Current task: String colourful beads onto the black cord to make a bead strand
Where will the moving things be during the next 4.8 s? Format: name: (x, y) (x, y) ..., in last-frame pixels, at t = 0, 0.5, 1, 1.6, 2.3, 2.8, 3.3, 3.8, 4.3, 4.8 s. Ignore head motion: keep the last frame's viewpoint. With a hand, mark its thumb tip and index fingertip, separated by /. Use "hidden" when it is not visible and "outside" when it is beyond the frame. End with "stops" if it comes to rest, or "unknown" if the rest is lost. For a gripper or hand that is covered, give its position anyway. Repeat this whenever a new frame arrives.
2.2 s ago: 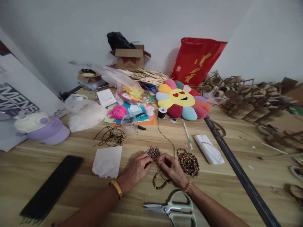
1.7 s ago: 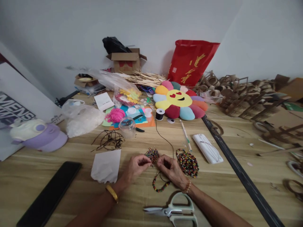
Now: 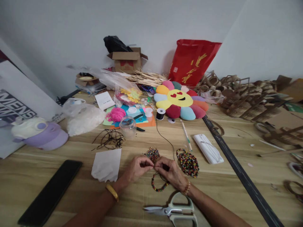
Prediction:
left hand: (152, 168)/(154, 168) (154, 169)/(153, 170) (154, 165)/(151, 167) (154, 167)/(153, 170) (149, 163)/(151, 165) (152, 165)/(155, 167) (151, 164)/(154, 167) (150, 162)/(151, 163) (151, 162)/(153, 161) (152, 164)/(155, 163)
right hand: (155, 167)/(156, 170) (153, 171)/(154, 170) (154, 180)/(162, 182) (154, 170)/(155, 172) (159, 164)/(159, 167) (159, 164)/(159, 167) (158, 164)/(159, 168) (158, 164)/(159, 168) (158, 164)/(159, 168) (156, 166)/(158, 170)

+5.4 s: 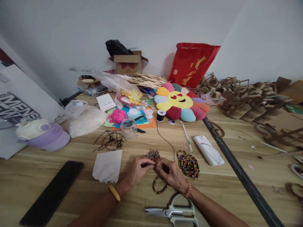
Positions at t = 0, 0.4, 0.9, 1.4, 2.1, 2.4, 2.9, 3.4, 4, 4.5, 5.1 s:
right hand: (157, 168)/(158, 172) (158, 169)/(158, 172) (158, 169)/(158, 172) (158, 169)/(158, 172) (156, 168)/(157, 172) (157, 168)/(157, 172) (157, 168)/(158, 172) (157, 166)/(158, 171) (157, 173)/(160, 176) (156, 168)/(158, 170) (160, 165)/(161, 165)

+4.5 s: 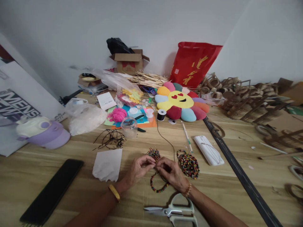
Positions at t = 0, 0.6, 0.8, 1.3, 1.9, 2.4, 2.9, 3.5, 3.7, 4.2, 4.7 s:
black cord with colourful beads: (159, 183) (162, 184) (162, 184) (162, 183) (165, 183) (165, 183) (163, 183) stops
left hand: (154, 166)/(155, 164) (155, 168)/(159, 170) (159, 174)/(162, 176) (160, 174)/(163, 175) (154, 167)/(156, 169) (156, 169)/(159, 169) (153, 166)/(156, 166) (154, 167)/(157, 169) (154, 166)/(155, 170) (151, 165)/(153, 168) (151, 166)/(153, 167)
right hand: (156, 167)/(158, 170) (160, 164)/(161, 164) (162, 164)/(163, 164) (161, 166)/(161, 165) (161, 166)/(161, 167) (162, 165)/(161, 165) (160, 165)/(160, 168) (157, 168)/(157, 171) (156, 171)/(156, 170) (158, 166)/(157, 169) (158, 165)/(159, 168)

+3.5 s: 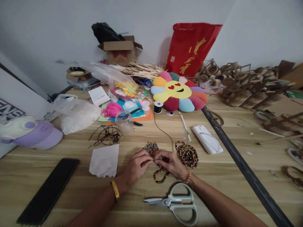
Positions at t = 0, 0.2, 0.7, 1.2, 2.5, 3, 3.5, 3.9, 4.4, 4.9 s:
left hand: (152, 160)/(154, 162) (151, 159)/(153, 163) (149, 159)/(151, 161) (149, 159)/(151, 160) (148, 158)/(150, 158) (148, 160)/(150, 160) stops

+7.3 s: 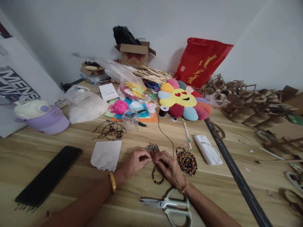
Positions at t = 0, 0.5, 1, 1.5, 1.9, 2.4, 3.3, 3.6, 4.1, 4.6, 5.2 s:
left hand: (150, 159)/(151, 161) (146, 152)/(147, 153) (149, 156)/(150, 157) (148, 155)/(150, 155) (149, 158)/(151, 158) (149, 160)/(151, 159) (149, 162)/(151, 161) (149, 162)/(152, 162) (152, 166)/(153, 162) (154, 166)/(153, 161) (153, 164)/(153, 157)
right hand: (156, 161)/(155, 164) (157, 158)/(157, 162) (158, 158)/(158, 161) (159, 159)/(158, 161) (158, 160)/(158, 164) (157, 161)/(157, 165) (156, 162)/(156, 166) (155, 162)/(156, 166) (154, 165)/(153, 166) (154, 167)/(151, 166) (157, 161)/(156, 163)

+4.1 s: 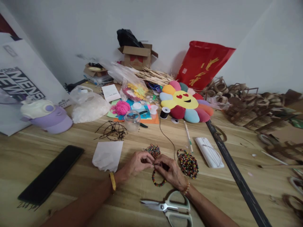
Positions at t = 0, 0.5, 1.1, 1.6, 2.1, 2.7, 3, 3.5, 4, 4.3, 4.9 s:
left hand: (153, 167)/(154, 163) (155, 168)/(154, 163) (154, 166)/(154, 159) (154, 167)/(155, 161) (148, 155)/(151, 155) (148, 161)/(152, 163) stops
right hand: (155, 166)/(154, 168) (155, 169)/(152, 168) (158, 162)/(157, 164) (155, 167)/(155, 166) (158, 161)/(157, 164) stops

